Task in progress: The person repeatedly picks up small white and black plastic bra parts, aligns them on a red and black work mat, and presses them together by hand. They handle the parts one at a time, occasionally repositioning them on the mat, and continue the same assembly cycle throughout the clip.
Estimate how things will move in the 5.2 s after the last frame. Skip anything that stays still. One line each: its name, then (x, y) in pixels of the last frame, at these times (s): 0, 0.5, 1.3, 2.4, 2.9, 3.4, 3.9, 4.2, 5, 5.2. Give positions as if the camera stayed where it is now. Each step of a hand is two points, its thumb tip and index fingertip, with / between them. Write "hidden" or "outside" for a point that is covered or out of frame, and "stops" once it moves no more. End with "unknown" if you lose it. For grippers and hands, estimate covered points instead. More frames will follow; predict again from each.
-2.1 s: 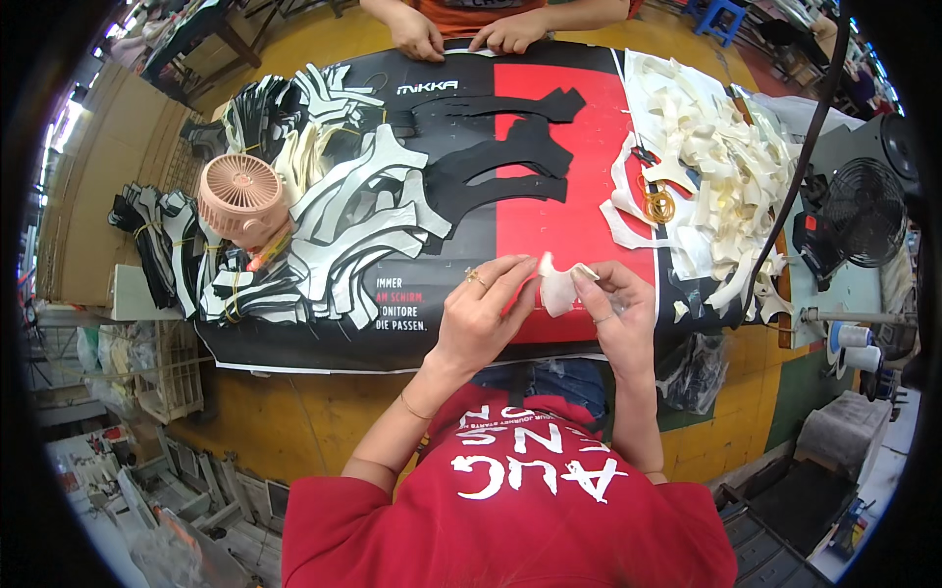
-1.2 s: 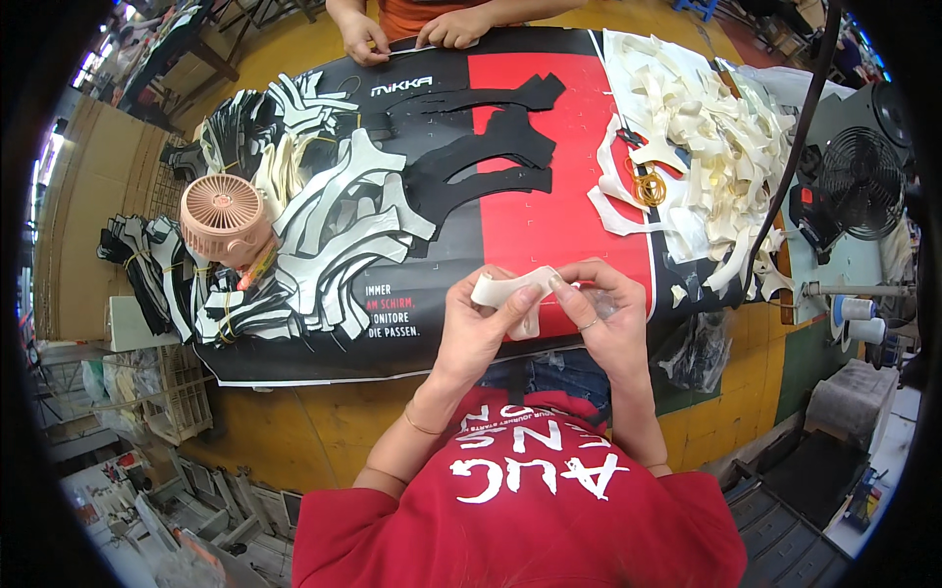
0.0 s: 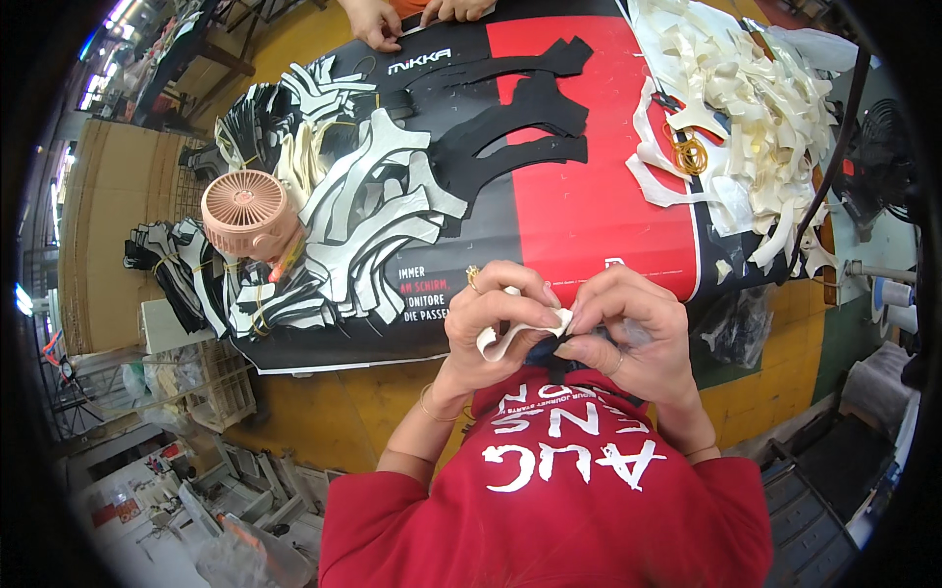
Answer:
white Y-shaped piece: (515, 335) (518, 355) (519, 325) (433, 288) (502, 268) (515, 281) (521, 278) (494, 273) (503, 287) (520, 284)
left hand: (560, 321)/(555, 315) (567, 351)/(558, 340) (553, 316)/(542, 306) (467, 267)/(466, 268) (535, 247)/(534, 245) (537, 252)/(526, 246) (546, 263)/(547, 262) (523, 250)/(525, 253) (535, 270)/(544, 268) (553, 265)/(556, 245)
right hand: (561, 355)/(573, 326) (565, 367)/(577, 341) (568, 328)/(584, 318) (643, 222)/(647, 215) (554, 266)/(555, 236) (556, 253)/(555, 234) (569, 216)/(569, 203) (585, 237)/(576, 220) (578, 239)/(588, 228) (585, 269)/(578, 243)

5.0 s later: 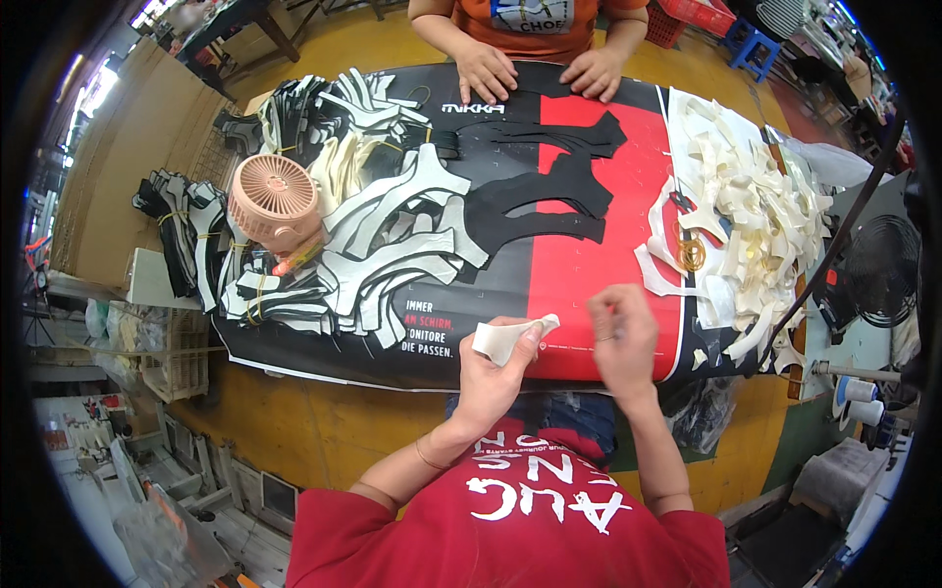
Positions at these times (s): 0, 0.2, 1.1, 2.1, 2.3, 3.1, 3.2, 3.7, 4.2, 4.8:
white Y-shaped piece: (506, 338) (523, 339) (702, 402) (601, 377) (591, 374) (564, 330) (566, 322) (563, 313) (563, 313) (568, 304)
black Y-shaped piece: (530, 225) (530, 225) (549, 225) (572, 295) stops
left hand: (539, 329)/(546, 329) (557, 328)/(563, 311) (541, 234)/(536, 215) (582, 388)/(589, 329) (582, 379)/(582, 374) (526, 356)/(524, 337) (528, 356)/(529, 335) (531, 356)/(532, 334) stops
right hand: (582, 309)/(593, 302) (584, 337)/(580, 313) (729, 378)/(719, 380) (611, 362)/(614, 354) (597, 377)/(604, 358) (576, 326)/(565, 322) (571, 318)/(565, 319) (568, 309)/(570, 310) (567, 308)/(574, 312) (572, 305)/(589, 307)

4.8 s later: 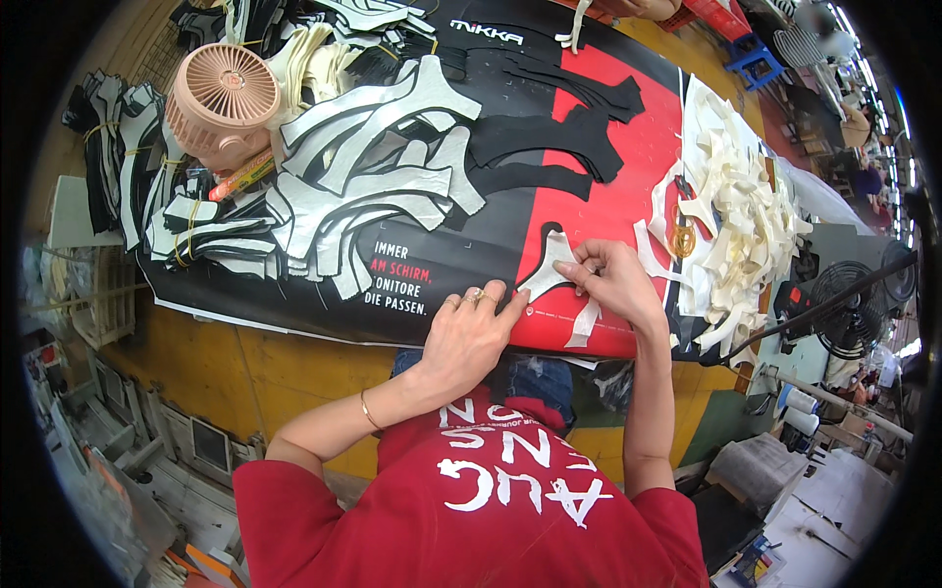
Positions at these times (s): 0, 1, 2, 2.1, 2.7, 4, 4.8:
white Y-shaped piece: (553, 266) (551, 266) (549, 270) (550, 269) (552, 271) (545, 276) (556, 306)
black Y-shaped piece: (546, 243) (540, 257) (536, 269) (537, 268) (548, 263) (544, 264) (554, 270)
left hand: (501, 320)/(520, 292) (545, 275)/(553, 230) (549, 338)/(557, 287) (551, 336)/(559, 283) (553, 350)/(557, 284) (528, 293)/(548, 241) (538, 300)/(560, 245)
right hand: (558, 268)/(572, 271) (552, 271)/(569, 262) (583, 281)/(593, 293) (580, 278)/(590, 291) (597, 293)/(613, 302) (557, 256)/(564, 246) (568, 297)/(571, 288)

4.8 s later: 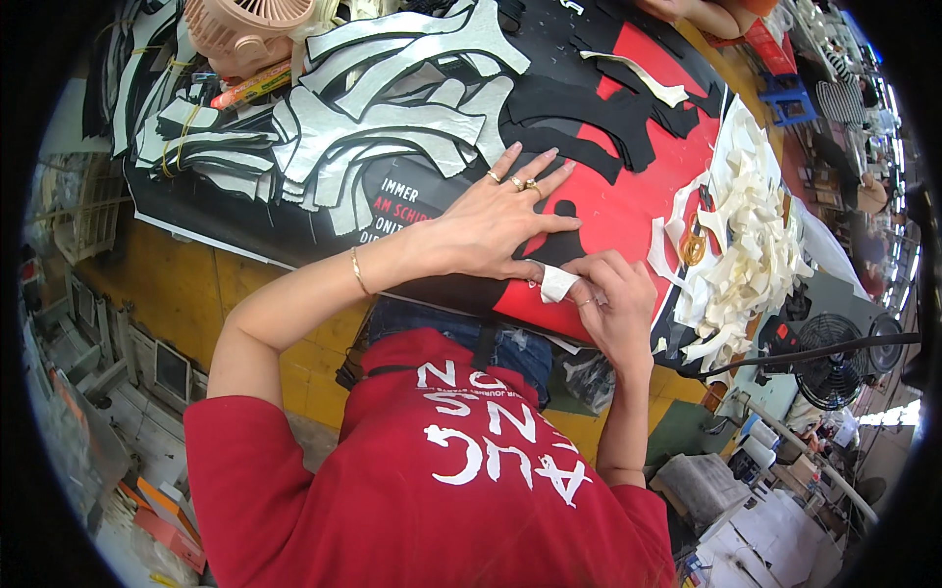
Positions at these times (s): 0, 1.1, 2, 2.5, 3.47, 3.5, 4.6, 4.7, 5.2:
white Y-shaped piece: (558, 284) (559, 249) (564, 250) (564, 252) (559, 247) (559, 247) (545, 258) (545, 255) (552, 244)
black Y-shaped piece: (559, 247) (558, 239) (562, 241) (563, 248) (583, 247) (582, 246) (545, 265) (545, 262) (538, 254)
left hand: (540, 274)/(575, 223) (540, 276)/(576, 194) (540, 285)/(563, 222) (542, 285)/(565, 223) (523, 306)/(537, 244) (524, 311)/(540, 251) (511, 327)/(530, 272) (513, 319)/(531, 263) (519, 323)/(537, 260)
right hand: (573, 278)/(578, 269) (560, 251)/(579, 253) (577, 216)/(593, 208) (558, 212)/(568, 203) (570, 271)/(566, 268) (570, 266)/(567, 261) (592, 259)/(595, 264) (588, 252)/(591, 261) (603, 244)/(590, 250)

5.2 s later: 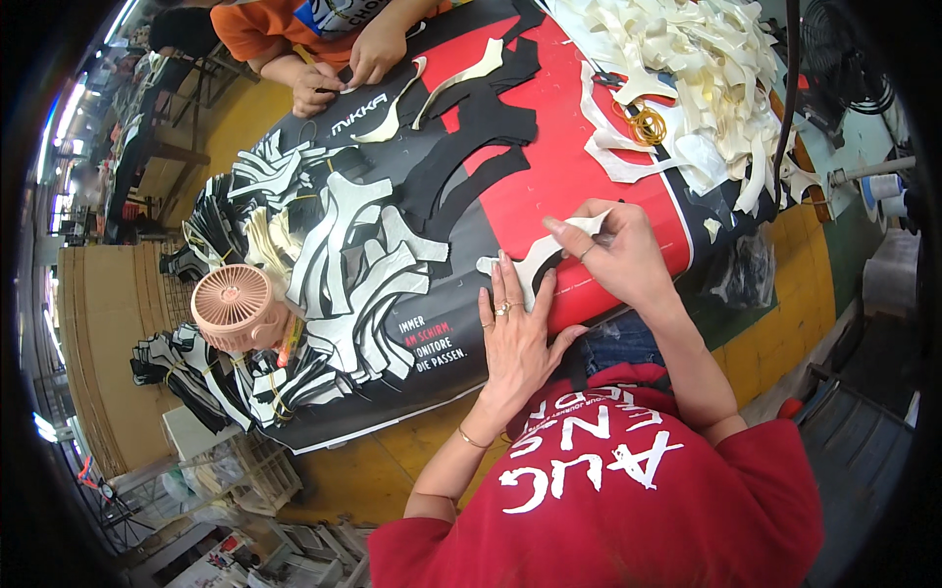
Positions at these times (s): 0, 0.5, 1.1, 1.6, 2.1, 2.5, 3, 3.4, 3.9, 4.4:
white Y-shaped piece: (537, 257) (543, 257) (542, 255) (525, 272) (523, 275) (525, 269) (559, 258) (569, 277) (587, 286) (437, 287)
black Y-shaped piece: (546, 268) (549, 262) (550, 259) (535, 266) (534, 267) (530, 264) (558, 265) (570, 288) (583, 300) (424, 302)
left hand: (583, 326)/(549, 272) (595, 351)/(537, 266) (591, 343)/(536, 263) (627, 304)/(584, 235) (625, 308)/(582, 238) (628, 309)/(588, 237) (523, 265)/(485, 236) (549, 269)/(537, 256) (567, 297)/(560, 288) (376, 300)/(362, 295)
right hand: (553, 226)/(561, 234) (584, 228)/(612, 222) (578, 225)/(611, 221) (617, 208)/(635, 220) (618, 212)/(642, 213) (640, 207)/(663, 203) (608, 250)/(626, 239) (551, 257)/(553, 245) (573, 272)/(578, 269) (580, 214)/(584, 213)

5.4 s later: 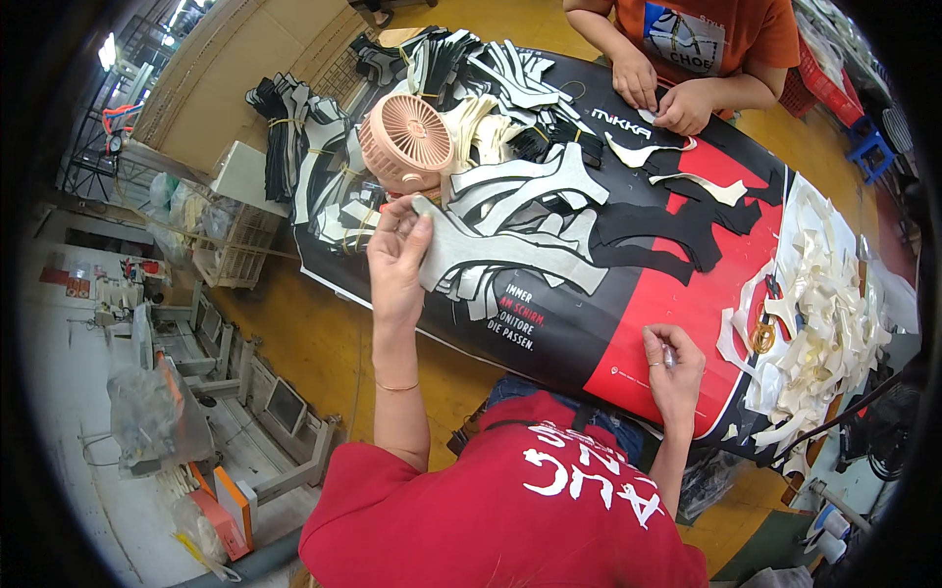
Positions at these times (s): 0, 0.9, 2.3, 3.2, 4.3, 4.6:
white Y-shaped piece: (483, 248) (470, 232) stops
white Y-shaped piece with backing: (729, 347) (729, 347) (729, 347) (735, 333) (715, 321) (711, 334)
left hand: (422, 216)/(418, 199) (621, 260)/(626, 235) (632, 397)/(651, 371) (634, 383)/(649, 367) (695, 288)/(698, 287) (697, 292)/(701, 294)
right hand: (650, 333)/(652, 333) (656, 337)/(662, 336) (727, 386)/(729, 386) (709, 342)/(721, 332) (723, 377)/(730, 363) (742, 396)/(755, 391)

